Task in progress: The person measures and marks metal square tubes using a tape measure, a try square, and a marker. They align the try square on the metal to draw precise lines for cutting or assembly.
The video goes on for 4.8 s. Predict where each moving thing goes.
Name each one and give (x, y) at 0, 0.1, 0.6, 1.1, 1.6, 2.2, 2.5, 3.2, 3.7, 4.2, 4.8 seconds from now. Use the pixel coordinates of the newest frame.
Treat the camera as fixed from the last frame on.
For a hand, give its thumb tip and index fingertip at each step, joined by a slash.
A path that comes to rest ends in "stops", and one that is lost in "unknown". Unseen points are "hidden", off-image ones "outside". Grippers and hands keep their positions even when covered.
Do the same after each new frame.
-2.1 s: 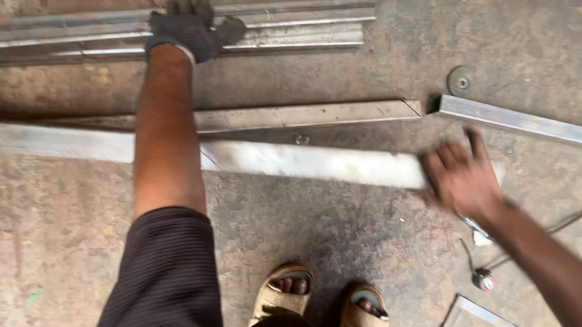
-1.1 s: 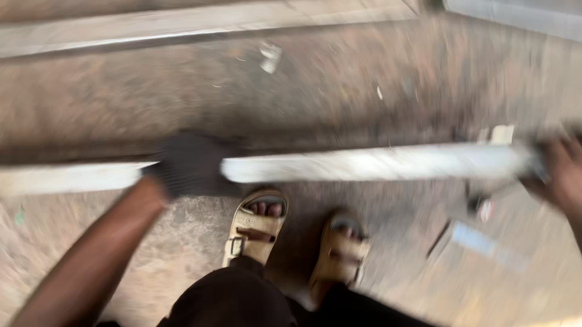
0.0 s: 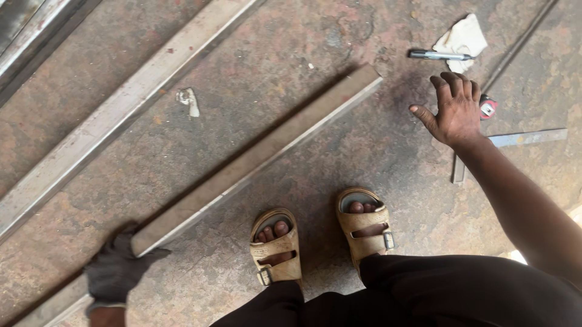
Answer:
square metal tube: (195, 202) (194, 197) (203, 173) (218, 164) (237, 178) (223, 173) (242, 175) stops
black marker pen: (440, 55) (440, 55) (440, 55) (440, 55) (440, 55) (440, 55) (440, 55) (440, 55) (440, 55) (420, 46) (500, 77)
left hand: (172, 255)/(137, 227) (165, 253)/(132, 225) (181, 222)/(140, 186) (218, 180)/(181, 174) (236, 197)/(198, 178) (230, 201)/(198, 167) (241, 197)/(204, 175) (201, 190)/(160, 151) (294, 138)/(286, 72) (241, 157)/(222, 107) (249, 159)/(230, 114)
right hand: (410, 112)/(434, 77) (417, 109)/(444, 77) (440, 99)/(474, 67) (452, 90)/(479, 72) (456, 88)/(480, 67) (465, 73)/(458, 64) (483, 89)/(479, 84) (474, 84)/(469, 72) (475, 80)/(472, 70) (447, 62)/(451, 52) (492, 86)/(497, 84)

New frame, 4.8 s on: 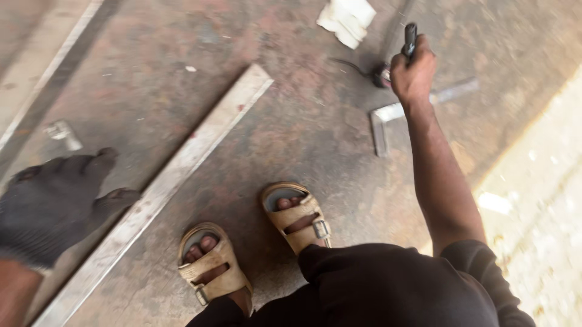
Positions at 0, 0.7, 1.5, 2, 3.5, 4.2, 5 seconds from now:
red and black tape measure: (383, 76) (302, 119) (262, 159) (210, 192) (228, 173) stops
black marker pen: (410, 44) (316, 118) (332, 67) (310, 48) (304, 59) (303, 58) (322, 68)
left hand: (135, 192)/(104, 149) (283, 112)/(275, 104) (282, 132)/(284, 135) (212, 182)/(195, 169) (230, 156)/(218, 154) stops
right hand: (404, 55)/(408, 52) (306, 122)/(320, 107) (297, 68)/(301, 78) (278, 55)/(282, 66) (300, 57)/(305, 63) (300, 59)/(305, 65) (345, 57)/(333, 73)

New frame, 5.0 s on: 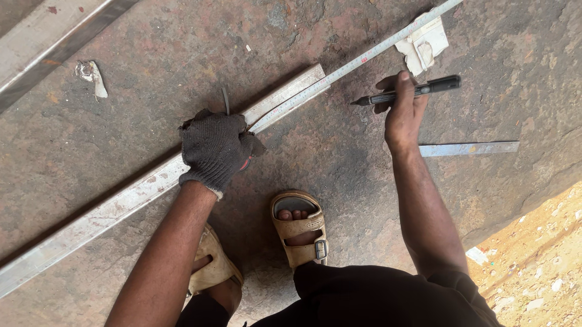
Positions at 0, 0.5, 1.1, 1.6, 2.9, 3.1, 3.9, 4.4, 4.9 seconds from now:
black marker pen: (406, 92) (373, 106) (356, 122) (341, 127) (354, 124) (354, 124) (416, 118) (417, 168) (393, 164)
left hand: (249, 137)/(239, 132) (248, 137)/(239, 134) (249, 137)/(242, 132) (251, 138)/(240, 131) (249, 137)/(238, 134) (249, 138)/(238, 135) (321, 175)/(305, 151) (333, 179)/(320, 163) (333, 179)/(319, 164)
right hand: (403, 75)/(382, 87) (350, 93)/(351, 84) (326, 111)/(328, 103) (315, 119)/(316, 104) (321, 112)/(324, 104) (321, 113)/(324, 106) (408, 99)/(428, 86) (411, 157)/(434, 151) (385, 148)/(391, 134)

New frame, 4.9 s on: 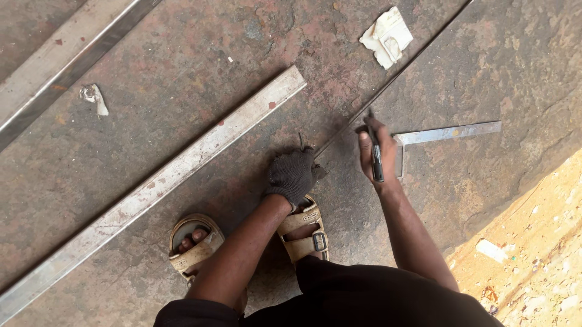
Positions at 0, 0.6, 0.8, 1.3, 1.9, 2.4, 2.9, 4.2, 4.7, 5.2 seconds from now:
black marker pen: (375, 147) (401, 153) (398, 158) (397, 169) (336, 171) (311, 120) (313, 125) (317, 134) (342, 128) (310, 157)
steel try square: (443, 134) (446, 130) (441, 128) (379, 143) (259, 48) (278, 63) (293, 83) (292, 86) (296, 75) (289, 65)
left hand: (321, 172)/(306, 160) (320, 172)/(305, 162) (318, 170)/(303, 159) (303, 121)/(288, 102) (282, 87)/(271, 83) (297, 98)/(281, 92) (309, 71)/(300, 78) (289, 80)/(288, 60) (300, 62)/(280, 41) (301, 80)/(260, 53)
right hand: (363, 133)/(368, 120) (394, 142)/(415, 133) (393, 149)/(411, 146) (378, 147)/(399, 145) (319, 146)/(329, 137) (297, 122)/(296, 127) (296, 129)/(296, 147) (298, 132)/(294, 144) (324, 111)/(320, 112) (295, 137)/(307, 133)

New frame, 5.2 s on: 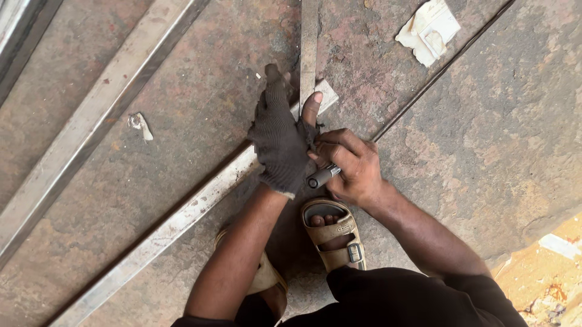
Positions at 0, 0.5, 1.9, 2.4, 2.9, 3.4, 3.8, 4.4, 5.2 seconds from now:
black marker pen: (325, 174) (357, 157) (301, 168) (314, 163) (303, 179) stops
steel try square: (308, 77) (293, 57) (283, 65) (299, 87) (306, 98) (313, 99) (315, 93) (315, 79) (317, 78)
left hand: (315, 98)/(274, 74) (313, 91)/(301, 71) (280, 113)/(286, 106) (295, 103)/(290, 103) (309, 114)/(306, 105) (314, 112)/(308, 105) (313, 109)/(310, 100) (319, 100)/(317, 92) (317, 103)/(314, 101)
right hand: (310, 155)/(321, 151) (316, 167)/(316, 152) (302, 176)/(286, 164) (319, 170)/(312, 139) (314, 180)/(312, 140) stops

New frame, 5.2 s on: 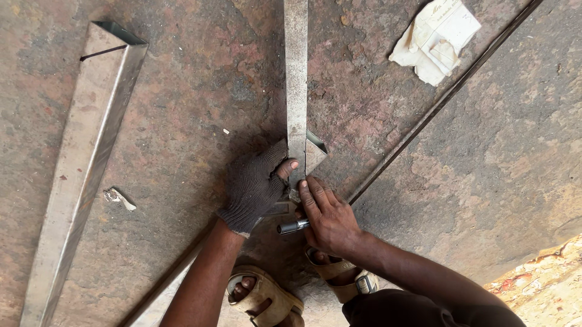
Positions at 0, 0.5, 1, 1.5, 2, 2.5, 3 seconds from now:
black marker pen: (295, 226) (297, 224) (326, 192) stops
steel try square: (296, 116) (299, 116) (300, 135) (298, 139) (297, 139) (298, 139) (296, 129)
right hand: (310, 224)/(305, 181) (313, 222)/(306, 178) (305, 197)/(304, 203) (303, 195)/(298, 204) (302, 196)/(296, 200) (304, 195)/(302, 206) (302, 195)/(295, 198)

